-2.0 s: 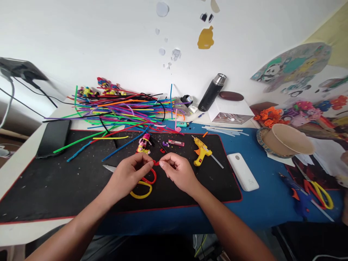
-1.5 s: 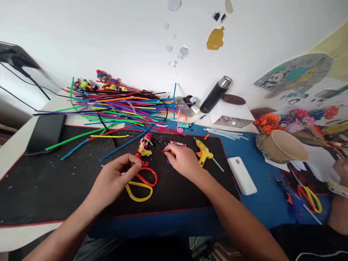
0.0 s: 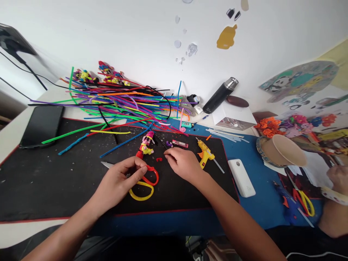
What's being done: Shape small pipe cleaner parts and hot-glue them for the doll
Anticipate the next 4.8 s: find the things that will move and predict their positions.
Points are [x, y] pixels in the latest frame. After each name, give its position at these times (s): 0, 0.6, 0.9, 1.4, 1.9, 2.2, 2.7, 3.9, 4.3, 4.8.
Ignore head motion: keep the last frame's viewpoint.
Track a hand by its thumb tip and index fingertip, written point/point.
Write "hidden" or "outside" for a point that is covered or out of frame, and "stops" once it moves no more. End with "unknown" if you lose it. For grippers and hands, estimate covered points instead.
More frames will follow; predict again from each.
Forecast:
short red pipe cleaner piece: [151, 168] [150, 169] [151, 169] [151, 170] [153, 166] [154, 164] [155, 161] [156, 163] [162, 168] [161, 170]
left hand: [150, 166]/[144, 173] [151, 167]/[145, 174] [150, 167]/[145, 174] [150, 169]/[145, 175] [151, 165]/[148, 170] [153, 162]/[150, 168] [154, 161]/[151, 166] [151, 166]/[149, 166] [157, 170]/[156, 173] [162, 170]/[156, 175]
right hand: [167, 156]/[163, 155] [160, 159]/[158, 157] [161, 161]/[159, 158] [161, 161]/[160, 160] [165, 157]/[163, 158] [165, 157]/[164, 159] [166, 157]/[164, 157] [168, 170]/[164, 172] [167, 169]/[164, 170] [163, 171]/[161, 173]

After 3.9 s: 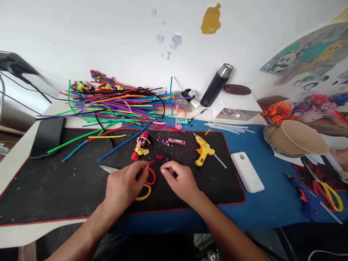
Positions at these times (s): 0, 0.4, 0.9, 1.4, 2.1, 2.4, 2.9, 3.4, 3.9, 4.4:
short red pipe cleaner piece: [151, 163] [156, 168] [154, 171] [153, 173] [152, 169] [151, 168] [151, 168] [150, 166] [149, 168] [146, 164]
left hand: [145, 166]/[145, 166] [150, 170]/[150, 173] [154, 169]/[151, 175] [155, 170]/[151, 175] [153, 167]/[149, 174] [153, 166]/[148, 174] [154, 165]/[149, 176] [152, 164]/[149, 175] [153, 166]/[152, 172] [148, 165]/[147, 169]
right hand: [164, 169]/[160, 171] [161, 168]/[159, 169] [157, 170]/[156, 173] [156, 171]/[156, 174] [156, 172]/[153, 172] [155, 174]/[153, 168] [155, 172]/[153, 171] [156, 170]/[155, 170] [155, 169]/[154, 172] [161, 165]/[158, 167]

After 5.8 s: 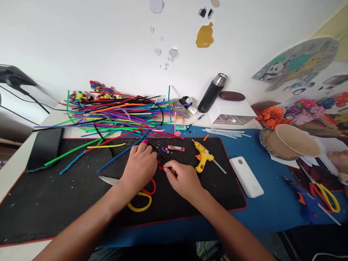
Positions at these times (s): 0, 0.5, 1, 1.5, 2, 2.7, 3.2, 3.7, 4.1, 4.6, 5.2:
left hand: [156, 157]/[153, 162] [154, 159]/[154, 161] [156, 160]/[156, 164] [156, 158]/[157, 161] [150, 162]/[151, 164] [140, 171]/[145, 170] [137, 179]/[142, 178] [132, 176]/[137, 174] [107, 147]/[111, 146] [100, 135]/[104, 134] [68, 133]/[74, 131]
right hand: [166, 169]/[163, 169] [167, 174]/[163, 173] [163, 169]/[164, 170] [163, 165]/[164, 165] [175, 173]/[177, 173] [167, 172]/[171, 170] [171, 165]/[173, 167] [168, 165]/[171, 167] [170, 149]/[174, 153] [159, 127]/[159, 130] [150, 116]/[149, 114]

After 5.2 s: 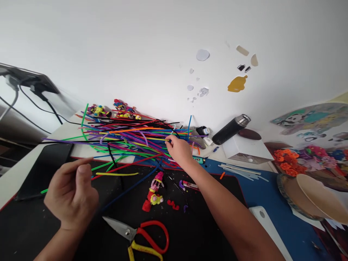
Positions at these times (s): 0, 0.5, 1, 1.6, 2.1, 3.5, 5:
yellow pipe cleaner: [117, 174] [126, 174] [123, 163] [123, 152] [129, 161] [145, 171] [179, 148]
pink lighter: [191, 186] [191, 186] [191, 186] [191, 186] [191, 186] [187, 183] [187, 171]
left hand: [88, 164]/[93, 159] [126, 171]/[126, 171] [122, 165]/[121, 166] [122, 163]/[124, 153] [131, 171]/[130, 169] [146, 181]/[143, 178] [176, 157]/[173, 150]
right hand: [167, 142]/[166, 140] [168, 150]/[166, 152] [180, 186]/[176, 186] [203, 200]/[199, 199] [168, 231]/[164, 226] [190, 185]/[189, 181] [186, 173]/[185, 175]

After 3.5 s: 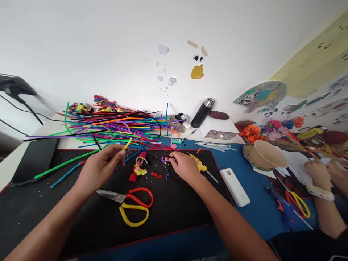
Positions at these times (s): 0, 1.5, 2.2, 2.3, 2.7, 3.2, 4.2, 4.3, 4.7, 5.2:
yellow pipe cleaner: [126, 146] [154, 125] [162, 134] [163, 135] [162, 134] [168, 140] [172, 145] [172, 145] [171, 145] [169, 145]
pink lighter: [169, 159] [164, 146] [164, 149] [165, 149] [165, 149] [168, 151] [174, 148] stops
left hand: [126, 152]/[125, 154] [150, 131]/[149, 129] [157, 138]/[153, 140] [158, 139]/[154, 141] [156, 138]/[155, 135] [161, 144]/[156, 146] [168, 147]/[156, 154] [168, 147]/[156, 154] [168, 149]/[156, 155] [161, 149]/[156, 151]
right hand: [171, 159]/[170, 157] [161, 145]/[162, 149] [165, 147]/[163, 152] [165, 148]/[164, 152] [166, 147]/[163, 152] [170, 145]/[167, 158] [172, 147]/[175, 157] stops

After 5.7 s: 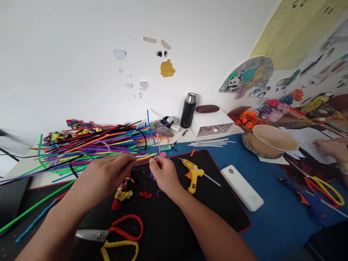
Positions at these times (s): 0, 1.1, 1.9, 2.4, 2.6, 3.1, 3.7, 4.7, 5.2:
left hand: [135, 165]/[136, 164] [136, 164]/[137, 165] [146, 163]/[137, 174] [143, 162]/[134, 175] [143, 163]/[135, 176] [144, 163]/[138, 173] [137, 165]/[138, 164] [126, 167]/[141, 163] [127, 166]/[141, 163]

